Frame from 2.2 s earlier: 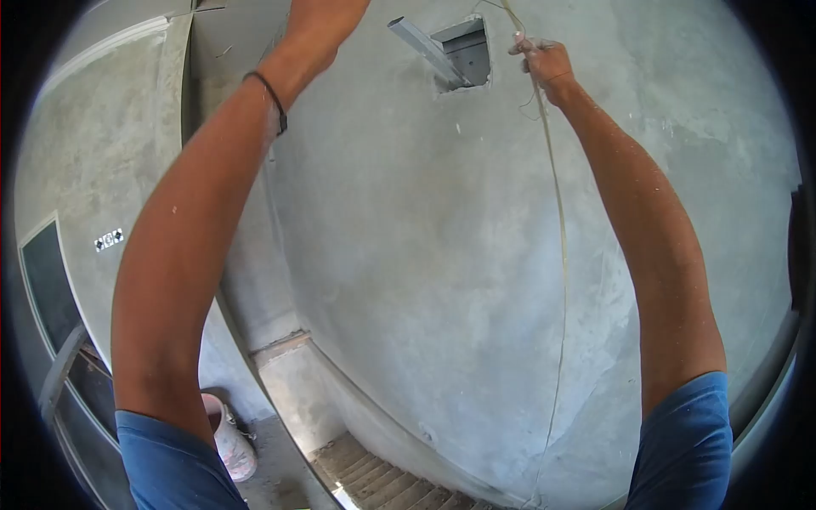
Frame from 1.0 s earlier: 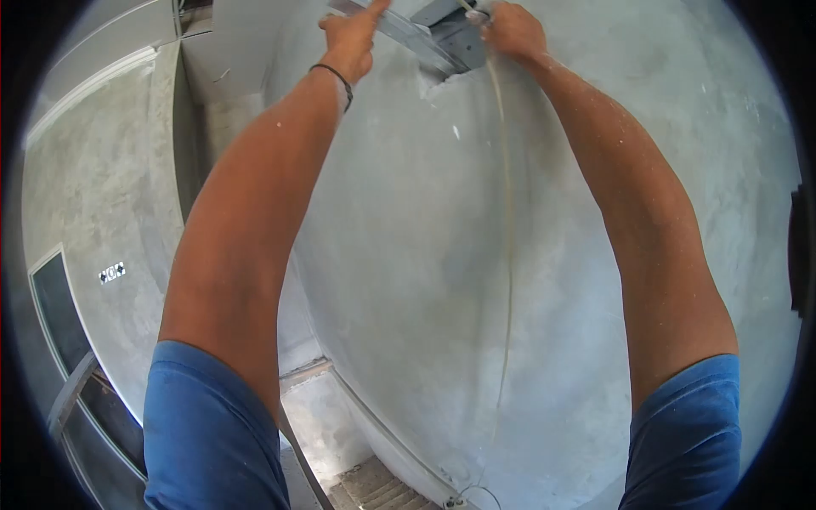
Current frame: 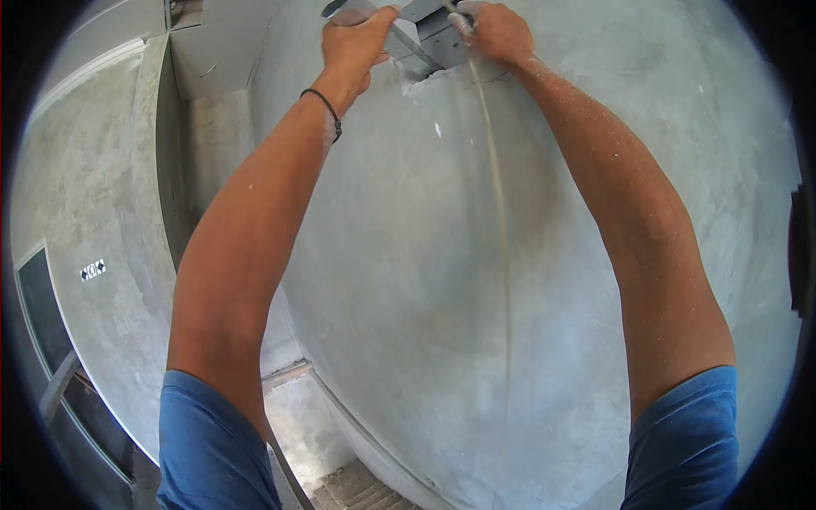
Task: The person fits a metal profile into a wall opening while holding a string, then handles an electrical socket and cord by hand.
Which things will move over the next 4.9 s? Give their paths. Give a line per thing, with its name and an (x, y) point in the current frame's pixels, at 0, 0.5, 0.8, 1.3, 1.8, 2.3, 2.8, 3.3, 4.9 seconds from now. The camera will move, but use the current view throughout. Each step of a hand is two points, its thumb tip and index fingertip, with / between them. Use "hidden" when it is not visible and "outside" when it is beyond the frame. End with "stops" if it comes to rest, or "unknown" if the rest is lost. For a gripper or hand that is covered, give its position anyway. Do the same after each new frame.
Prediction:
bent silver metal profile: (395, 38) (393, 18) (420, 31) (427, 32) (438, 39) (443, 32) (449, 44) (414, 51) hidden
long yellowish electrical cord with socket: (502, 229) (521, 222) (513, 223) (494, 209) (484, 207) (493, 216) (519, 233) (525, 239) hidden
thin bent tie wire: (491, 79) hidden hidden hidden (496, 69) (494, 61) (496, 72) (498, 83) hidden
left hand: (401, 6)/(389, 9) outside outside outside outside (432, 4)/(433, 5) (436, 14)/(433, 21) (452, 46)/(438, 43) unknown
right hand: (448, 22)/(463, 22) outside/(478, 5) (473, 1)/(478, 8) (476, 8)/(477, 10) (471, 1)/(474, 3) (466, 3)/(474, 1) outside outside/(481, 7) unknown

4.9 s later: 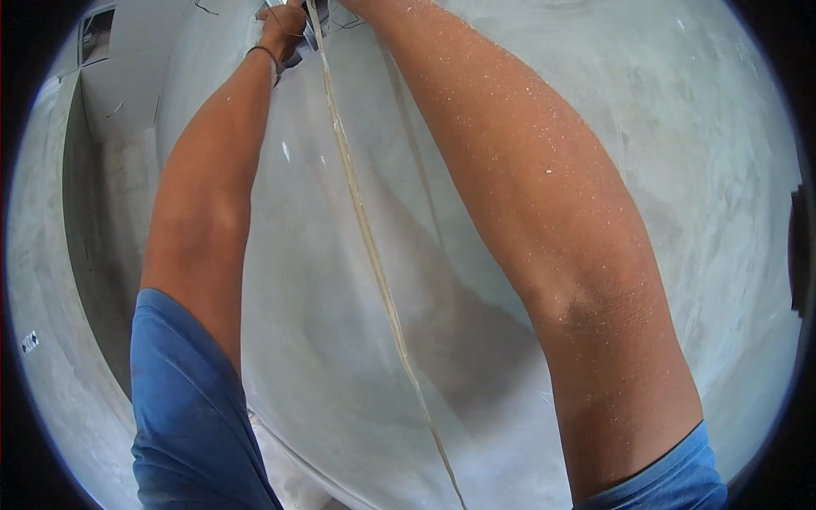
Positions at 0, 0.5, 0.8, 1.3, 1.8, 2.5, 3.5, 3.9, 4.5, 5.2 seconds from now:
bent silver metal profile: hidden hidden hidden (288, 16) (294, 19) (294, 85) (239, 37) (237, 36) (227, 46) (214, 86)
long yellowish electrical cord with socket: hidden hidden hidden (375, 237) (392, 247) (404, 263) (390, 256) (350, 266) (330, 256) (270, 224)
thin bent tie wire: hidden hidden hidden (345, 20) (345, 18) (361, 52) (352, 45) (332, 80) (352, 30) outside

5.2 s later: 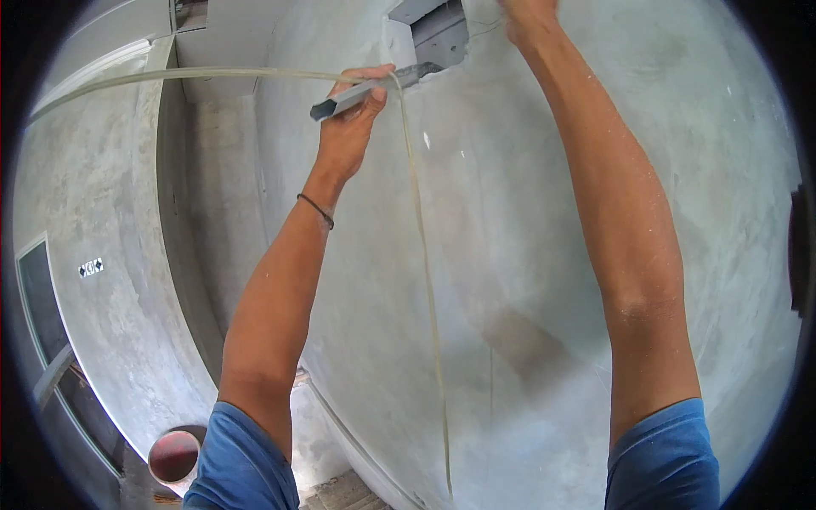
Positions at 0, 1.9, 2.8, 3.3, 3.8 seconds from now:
bent silver metal profile: (380, 85) (350, 52) outside hidden outside
long yellowish electrical cord with socket: (418, 204) (552, 233) (264, 490) outside outside
thin bent tie wire: (487, 28) hidden hidden (506, 497) hidden
left hand: (386, 87)/(386, 76) (276, 51)/(273, 72) (195, 476)/(201, 465) outside outside
right hand: outside outside (408, 344)/(414, 355) outside unknown

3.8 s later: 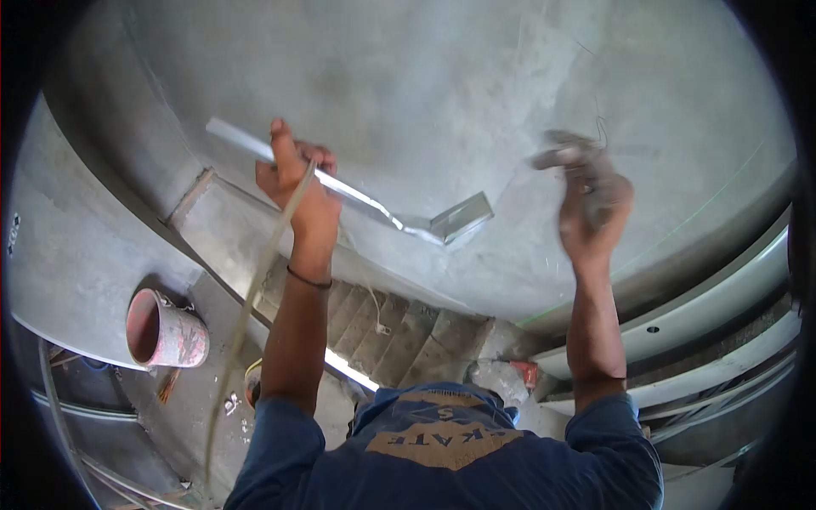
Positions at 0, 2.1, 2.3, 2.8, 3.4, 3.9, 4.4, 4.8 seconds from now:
bent silver metal profile: (357, 198) (438, 114) (444, 100) (444, 121) (418, 116) (426, 261) outside hidden
long yellowish electrical cord with socket: (291, 210) hidden (411, 229) (443, 200) (434, 209) (227, 51) outside hidden
thin bent tie wire: (600, 130) hidden hidden (512, 228) (510, 212) (533, 179) (564, 131) outside
left hand: (280, 122)/(296, 148) (375, 82)/(462, 121) (392, 77)/(473, 115) (389, 76)/(465, 110) (343, 87)/(455, 107) (129, 41)/outside outside unknown
right hand: (550, 159)/(545, 143) (462, 263)/(462, 252) (464, 237)/(469, 239) (460, 230)/(467, 235) (455, 239)/(471, 228) (517, 314)/(514, 310) (507, 121)/(482, 125) outside

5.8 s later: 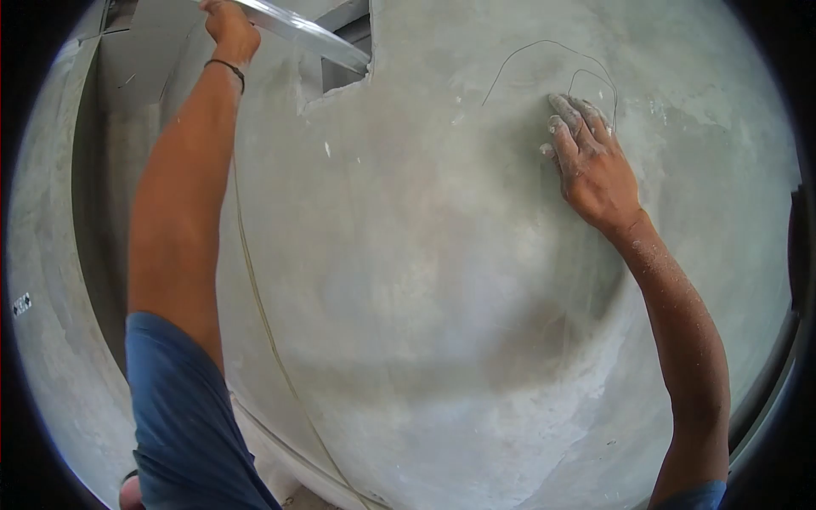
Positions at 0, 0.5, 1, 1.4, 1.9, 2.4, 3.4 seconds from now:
bent silver metal profile: (303, 33) (313, 58) (329, 43) (327, 39) (335, 50) (331, 55) (339, 58)
long yellowish electrical cord with socket: (247, 255) (270, 282) (294, 308) (361, 412) (295, 257) (313, 261) (367, 243)
left hand: outside (282, 0)/(226, 25) (314, 1)/(260, 8) (328, 11)/(310, 22) outside/(282, 3) outside/(295, 10) (340, 41)/(338, 43)

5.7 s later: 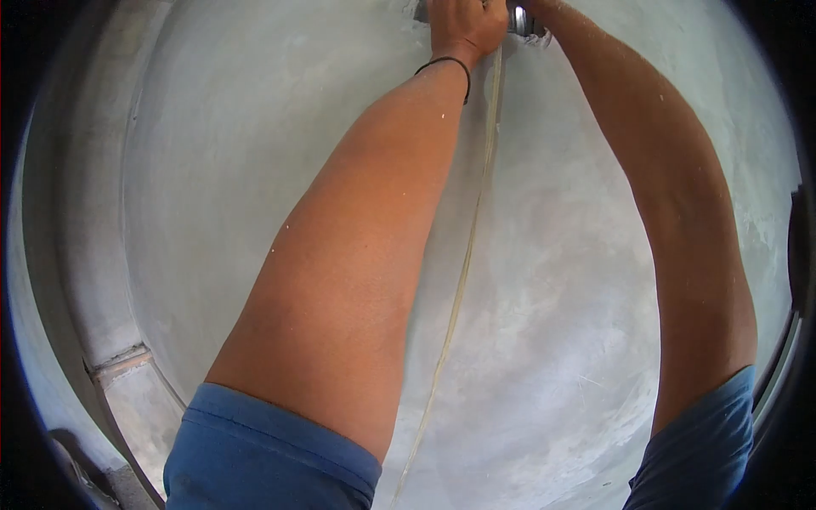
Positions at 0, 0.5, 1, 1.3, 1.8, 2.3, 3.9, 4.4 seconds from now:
bent silver metal profile: hidden hidden hidden (511, 18) outside (509, 8) hidden hidden
long yellowish electrical cord with socket: hidden hidden (469, 246) (466, 239) (473, 199) (469, 231) hidden hidden

